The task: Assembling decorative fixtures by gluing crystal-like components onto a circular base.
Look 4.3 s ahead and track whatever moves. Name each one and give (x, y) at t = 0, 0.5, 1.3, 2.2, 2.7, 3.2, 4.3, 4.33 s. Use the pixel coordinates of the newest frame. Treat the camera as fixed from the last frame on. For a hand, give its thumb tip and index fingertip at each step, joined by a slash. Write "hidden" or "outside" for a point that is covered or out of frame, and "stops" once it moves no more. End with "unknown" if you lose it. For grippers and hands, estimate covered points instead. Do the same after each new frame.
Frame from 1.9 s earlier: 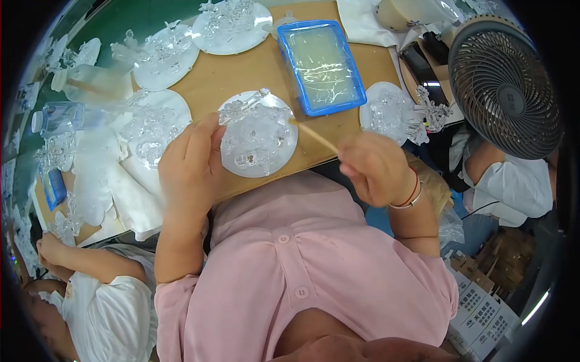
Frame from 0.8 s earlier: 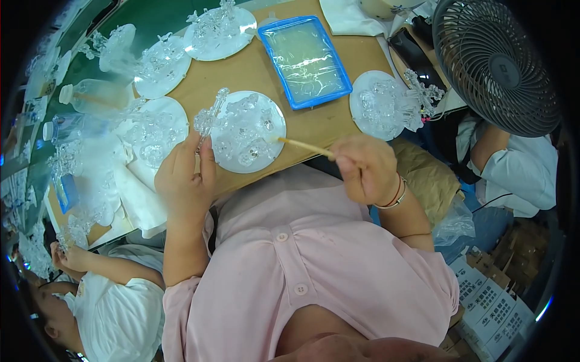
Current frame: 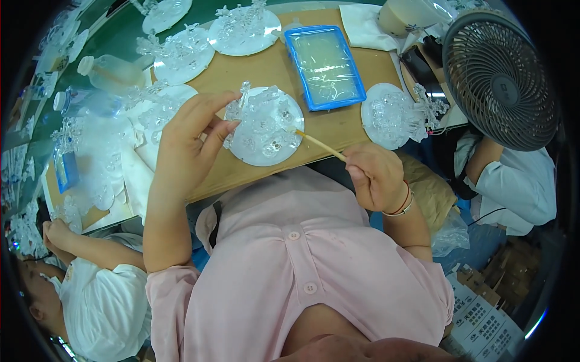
wooden-handled glue brush: (324, 147) (331, 141) (349, 128) (343, 137) (333, 133) (324, 157) (352, 138) (348, 143)
left hand: (229, 126)/(236, 98) (244, 171)/(237, 110) (259, 169)/(225, 114) (261, 171)/(232, 117) (266, 171)/(238, 119) (274, 165)/(241, 125) (241, 140)/(214, 104) (240, 139)/(216, 103)
right hand: (349, 165)/(350, 163) (357, 146)/(357, 145) (396, 150)/(389, 146) (377, 145)/(371, 139) (360, 135)/(357, 132) (353, 164)/(352, 164) (393, 160)/(387, 153) (384, 158)/(379, 152)

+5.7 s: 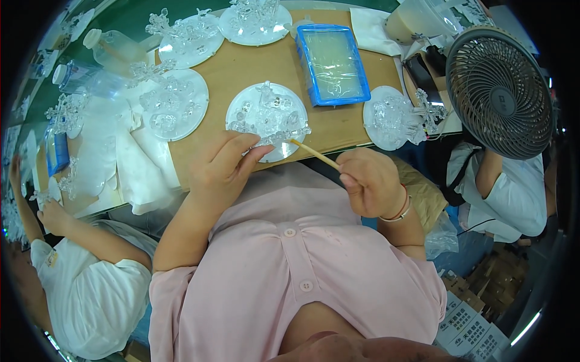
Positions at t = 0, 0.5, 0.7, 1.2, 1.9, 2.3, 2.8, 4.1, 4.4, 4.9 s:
wooden-handled glue brush: (319, 156) (327, 156) (339, 144) (370, 111) (335, 120) (338, 123) (336, 147) (338, 132) (314, 169) (383, 173)
crystal ornament on round white base: (266, 121) (273, 116) (267, 119) (267, 112) (277, 114) (277, 115) (279, 116) (284, 113) (285, 112) (278, 122)
left hand: (266, 149)/(257, 139) (258, 131)/(254, 116) (247, 141)/(247, 127) (254, 135)/(252, 125) (256, 139)/(254, 131) (258, 139)/(255, 131) (264, 138)/(262, 128) (280, 142)/(276, 132) (279, 143)/(276, 131) (257, 131)/(251, 120)
right hand: (345, 169)/(345, 167) (347, 171)/(345, 167) (367, 156)/(365, 151) (399, 122)/(396, 120) (355, 130)/(354, 129) (351, 129)/(351, 126) (350, 155)/(350, 154) (353, 150)/(355, 148) (334, 195)/(336, 191) (417, 196)/(418, 192)

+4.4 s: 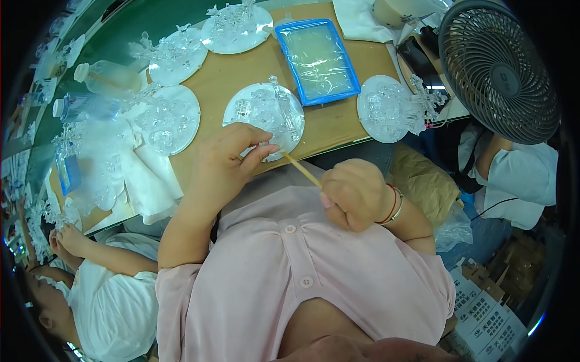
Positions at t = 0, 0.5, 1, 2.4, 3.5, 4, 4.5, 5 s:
wooden-handled glue brush: (304, 171) (374, 171) (400, 146) (478, 158) (448, 144) (428, 134) (404, 122) (392, 125)
crystal ornament on round white base: (264, 119) (248, 135) outside outside stops
crystal ornament on round white base: (388, 109) (388, 109) (388, 109) (327, 119) (235, 141) (235, 182) (249, 135) (249, 135)
left hand: (269, 147)/(264, 136) (238, 142)/(231, 132) outside (258, 183)/(260, 188) (192, 179)/(181, 178) (190, 222)/(163, 237) (214, 124)/(197, 102) (278, 189)/(278, 167)
right hand: (328, 195)/(327, 191) (411, 193)/(413, 188) (442, 198)/(439, 177) (484, 231)/(489, 213) (471, 219)/(477, 199) (459, 203)/(462, 181) (439, 172)/(439, 153) (428, 164)/(427, 146)

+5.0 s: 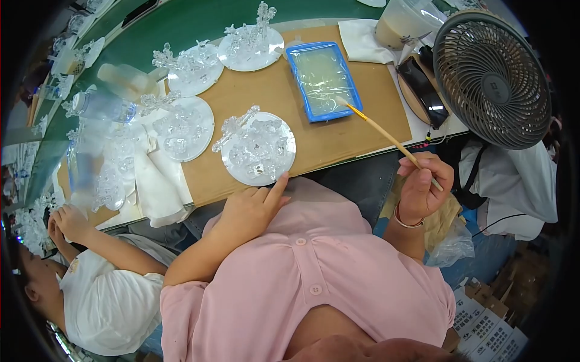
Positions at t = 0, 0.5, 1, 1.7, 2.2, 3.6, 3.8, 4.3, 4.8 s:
wooden-handled glue brush: (391, 138) (394, 125) (356, 107) (389, 124) (338, 128) (321, 156) (309, 155) (329, 144) (378, 110)
crystal ornament on round white base: (258, 148) (258, 148) (266, 133) (262, 135) (263, 136) stops
left hand: (284, 201)/(284, 180) (230, 147)/(216, 134) (234, 131)/(226, 120) (226, 135)/(222, 124) (226, 134)/(222, 124) (231, 136)/(226, 130) (233, 141)/(227, 134) (200, 307)/(221, 289) (192, 329)/(230, 311)
right hand: (424, 173)/(424, 158) (429, 142)/(430, 134) (374, 104)/(377, 101) (439, 130)/(433, 127) (361, 131)/(363, 124) (334, 158)/(337, 156) (320, 157)/(323, 156) (352, 144)/(360, 138) (413, 104)/(411, 105)

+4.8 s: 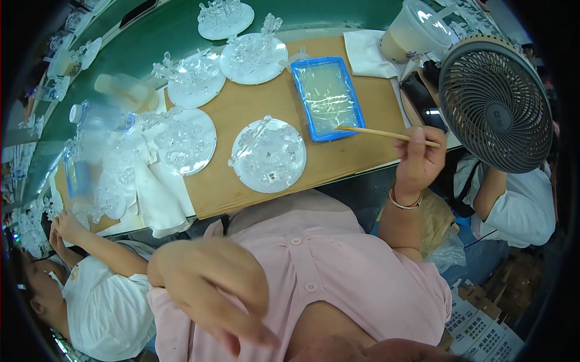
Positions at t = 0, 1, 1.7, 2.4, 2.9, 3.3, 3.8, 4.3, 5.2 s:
wooden-handled glue brush: (382, 134) (371, 136) (367, 134) (388, 138) (344, 166) (308, 178) (339, 174) (338, 184) (376, 151)
crystal ornament on round white base: (269, 155) (269, 155) (269, 155) (270, 156) (277, 163) (276, 162) (275, 162) (280, 162) (274, 156)
crystal ornament on round white base: (226, 20) (279, 11) (349, 13) (349, 13) (349, 13) (349, 13) (349, 13) hidden hidden
left hand: (217, 349)/(249, 332) outside (246, 161)/(246, 119) (240, 164)/(233, 146) (253, 181)/(244, 162) (251, 180)/(246, 169) (250, 188)/(249, 136) (253, 193)/(258, 141) (256, 194)/(242, 143)
right hand: (417, 131)/(415, 131) (381, 137)/(389, 140) (380, 135)/(388, 135) (424, 138)/(422, 138) (372, 162)/(373, 160) (316, 181)/(322, 184) (355, 170)/(359, 171) (351, 187)/(355, 187) (396, 156)/(395, 154)

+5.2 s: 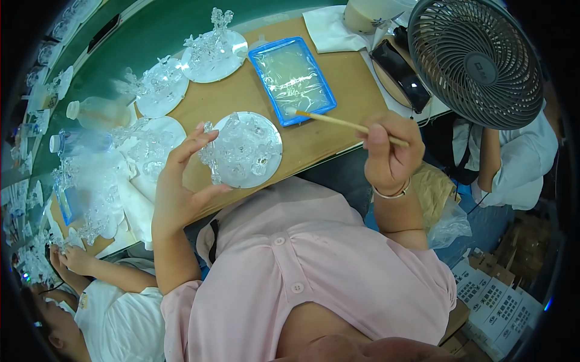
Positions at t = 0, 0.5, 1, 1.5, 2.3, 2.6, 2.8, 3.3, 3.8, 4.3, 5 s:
wooden-handled glue brush: (346, 124) (315, 140) (310, 159) (301, 180) (307, 183) (367, 143) (350, 113) (343, 116) (285, 163) (271, 164) (296, 185)
left hand: (232, 191)/(207, 141) (231, 193)/(203, 142) (240, 187)/(209, 137) (251, 186)/(212, 144) (252, 185)/(213, 147) (246, 185)/(209, 144) (237, 182)/(207, 141) (236, 184)/(209, 138) (238, 185)/(211, 142) (243, 185)/(215, 144) (252, 181)/(216, 142)
right hand: (370, 125)/(368, 124) (325, 137)/(330, 136) (321, 155)/(327, 156) (320, 182)/(324, 182) (325, 194)/(332, 189) (408, 159)/(406, 151) (376, 112)/(378, 110) (359, 118)/(362, 113) (294, 174)/(300, 164) (274, 164)/(277, 159) (316, 184)/(317, 185)

